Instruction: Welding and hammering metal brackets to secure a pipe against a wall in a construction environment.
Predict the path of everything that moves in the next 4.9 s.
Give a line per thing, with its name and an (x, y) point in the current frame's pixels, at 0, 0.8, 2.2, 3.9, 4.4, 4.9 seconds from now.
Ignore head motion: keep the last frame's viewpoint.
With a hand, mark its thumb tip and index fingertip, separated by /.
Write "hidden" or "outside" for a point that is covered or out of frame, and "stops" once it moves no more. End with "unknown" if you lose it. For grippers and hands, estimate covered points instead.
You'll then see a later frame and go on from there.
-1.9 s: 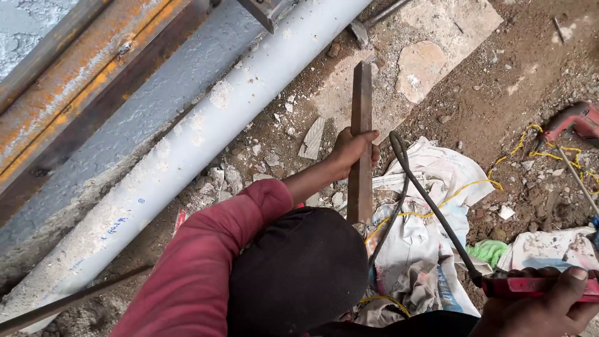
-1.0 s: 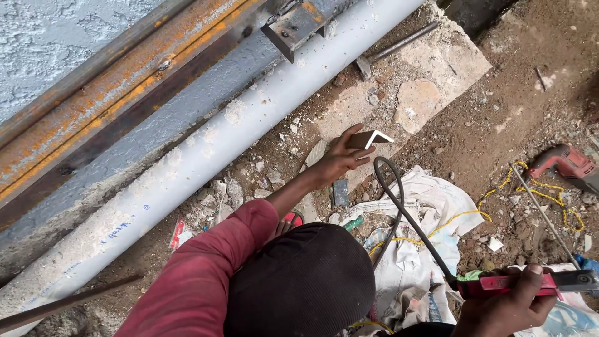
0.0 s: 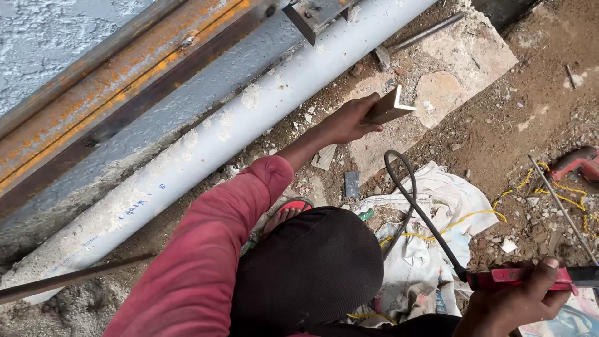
rusty angle iron bar: (385, 109) (326, 140) (218, 184) outside outside outside
red welding electrode holder with cable: (529, 279) (531, 293) (457, 272) outside outside outside
left hand: (383, 132)/(385, 104) (336, 155)/(327, 137) (275, 195)/(249, 173) outside outside outside
right hand: (547, 268)/(545, 273) (543, 278)/(541, 285) (465, 265)/(470, 265) outside unknown

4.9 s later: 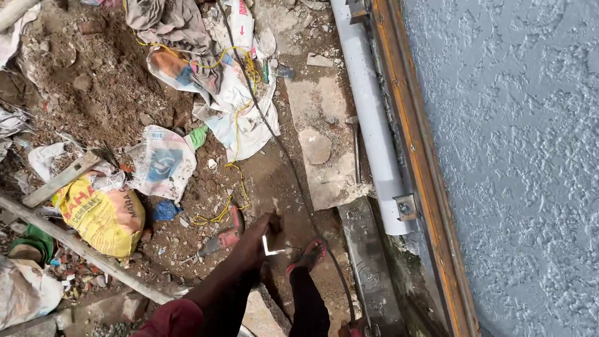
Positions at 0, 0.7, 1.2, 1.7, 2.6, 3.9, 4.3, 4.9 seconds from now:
rusty angle iron bar: (271, 242) (354, 168) (366, 171) (373, 171) (383, 164) (284, 142) (273, 127) (235, 137)
red welding electrode holder with cable: (358, 330) (353, 297) (363, 317) (373, 336) (357, 326) hidden hidden hidden
metal-handled hammer: (357, 148) (357, 148) (357, 148) (357, 148) (357, 148) (357, 148) (357, 148) (353, 102)
left hand: (270, 221)/(276, 226) (352, 178)/(360, 161) (360, 181)/(369, 162) (368, 182)/(376, 163) (379, 171)/(390, 154) (283, 140)/(289, 134) (251, 117)/(265, 113) (208, 130)/(222, 126)
right hand: (344, 327)/(355, 324) (342, 282)/(351, 284) unknown

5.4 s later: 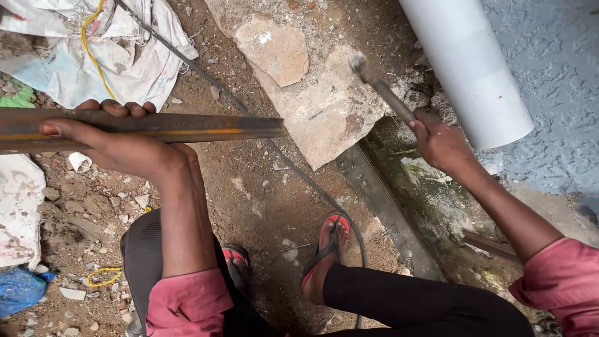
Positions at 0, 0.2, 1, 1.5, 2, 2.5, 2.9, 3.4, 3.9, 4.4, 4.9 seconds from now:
rusty angle iron bar: (139, 128) (133, 133) (120, 121) (121, 122) (121, 117) (133, 110) (126, 115) (124, 115) (124, 110) (108, 106) (103, 113)
metal-handled hammer: (388, 96) (393, 115) (428, 76) (398, 73) (415, 120) (412, 104) (399, 116) (387, 102) (386, 106) (388, 88) (426, 157)
left hand: (41, 134)/(95, 108) (53, 136)/(103, 113) (46, 130)/(84, 101) (36, 130)/(72, 97) (41, 122)/(80, 92) (44, 120)/(88, 89) (44, 123)/(93, 95) (55, 119)/(98, 88) (55, 114)/(88, 78) (62, 107)/(67, 75) (56, 104)/(62, 72)
right hand: (416, 124)/(414, 120) (421, 136)/(423, 123) (452, 129)/(455, 105) (430, 114)/(428, 94) (442, 138)/(438, 124) (432, 130)/(429, 115) (423, 138)/(425, 125) (411, 135)/(413, 119) (407, 137)/(408, 121) (413, 127)/(414, 112) (444, 167)/(444, 162)

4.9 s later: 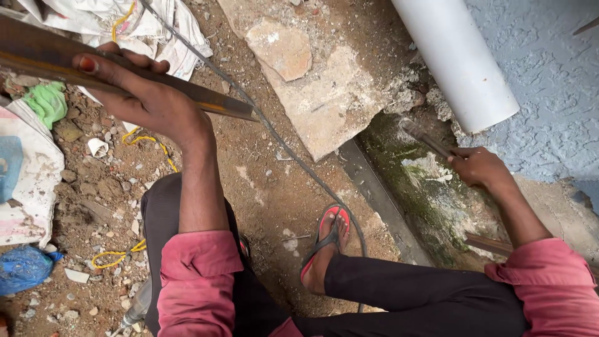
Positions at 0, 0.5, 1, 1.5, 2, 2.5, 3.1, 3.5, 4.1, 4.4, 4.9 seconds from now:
rusty angle iron bar: (129, 77) (136, 75) (234, 68) (396, 47) (462, 93) (497, 74) (510, 53) (502, 50) stops
metal-handled hammer: (431, 143) (397, 128) (355, 90) (328, 79) stops
left hand: (90, 60)/(96, 37) (105, 61)/(112, 38) (252, 52)/(240, 38) (436, 47)/(422, 16) (479, 117)/(477, 69) (498, 103)/(500, 60) (493, 76)/(517, 34) (488, 71)/(513, 30) (490, 76)/(512, 36) (492, 73)/(514, 31) (489, 72)/(513, 30)
right hand: (448, 157)/(448, 153) (419, 146)/(417, 142) (355, 134)/(359, 112) (509, 211)/(525, 157) (437, 311)/(466, 270) (427, 309)/(451, 275) (501, 148)/(506, 156) (482, 103)/(496, 125) stops

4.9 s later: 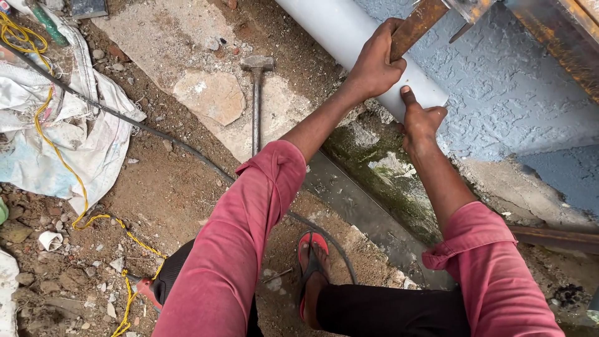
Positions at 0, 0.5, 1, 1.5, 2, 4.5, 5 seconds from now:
rusty angle iron bar: (402, 39) (395, 41) (393, 43) (389, 40) (388, 42) hidden (356, 287)
small blue-grey metal plate: (87, 7) (87, 7) (87, 7) (87, 7) (87, 7) outside (85, 52)
left hand: (399, 61)/(404, 22) (388, 63)/(395, 24) (387, 61)/(394, 27) (384, 62)/(392, 28) (386, 62)/(393, 26) (36, 68)/(11, 22) (94, 79)/(87, 39)

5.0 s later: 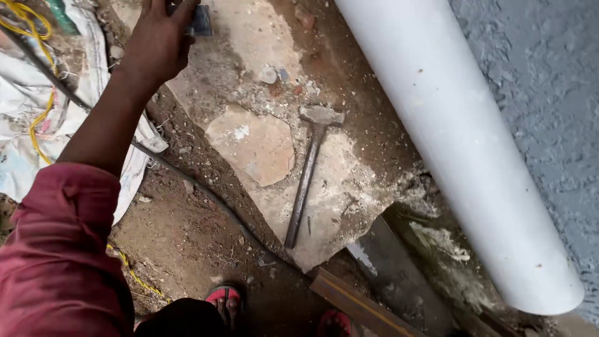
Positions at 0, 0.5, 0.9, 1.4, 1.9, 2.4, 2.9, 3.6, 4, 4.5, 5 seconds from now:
rusty angle iron bar: (370, 309) (454, 301) outside outside outside (551, 247) (456, 198) (494, 169) (498, 169) (513, 169) (510, 184)
small blue-grey metal plate: (197, 21) (314, 138) (375, 199) (375, 193) (380, 182) (384, 181) (395, 197) hidden hidden hidden hidden
left hand: (193, 43)/(199, 1) (365, 215)/(378, 203) (356, 194)/(382, 191) (355, 185)/(380, 183) (379, 196)/(369, 178) (383, 206)/(371, 170) (396, 200)/(391, 175) (496, 225)/(514, 162) (483, 222)/(511, 163) (490, 213)/(512, 154) (496, 222)/(525, 172)
right hand: outside/(501, 322) outside outside outside (539, 317)/(538, 311) (444, 200)/(453, 203) (412, 187)/(414, 186) (404, 191)/(407, 185) (400, 191)/(410, 180) (408, 191)/(409, 183) (407, 188)/(416, 175)

